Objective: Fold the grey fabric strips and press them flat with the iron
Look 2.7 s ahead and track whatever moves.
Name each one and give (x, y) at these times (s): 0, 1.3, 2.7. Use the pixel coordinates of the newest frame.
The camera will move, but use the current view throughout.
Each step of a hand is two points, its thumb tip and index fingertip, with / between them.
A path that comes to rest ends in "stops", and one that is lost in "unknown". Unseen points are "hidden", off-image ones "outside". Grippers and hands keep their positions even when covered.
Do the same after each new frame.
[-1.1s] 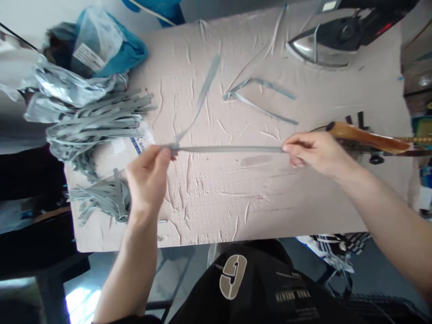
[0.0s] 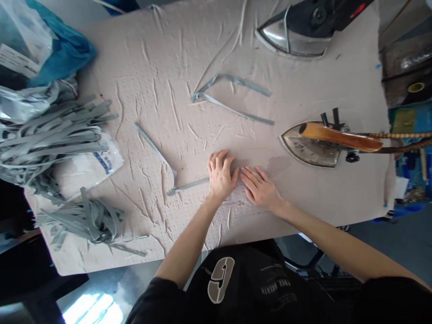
steam iron with wooden handle: (316, 144) hidden (253, 170)
left hand: (236, 168)/(235, 159) (239, 167)/(233, 152) (212, 174)/(205, 158)

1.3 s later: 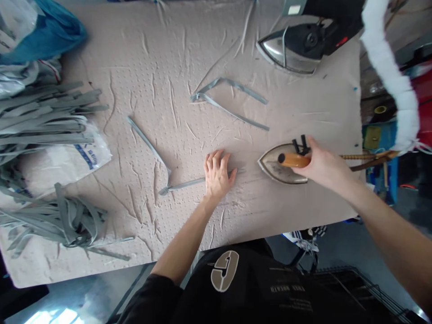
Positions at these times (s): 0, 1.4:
left hand: (234, 169)/(229, 154) (207, 174)/(201, 158)

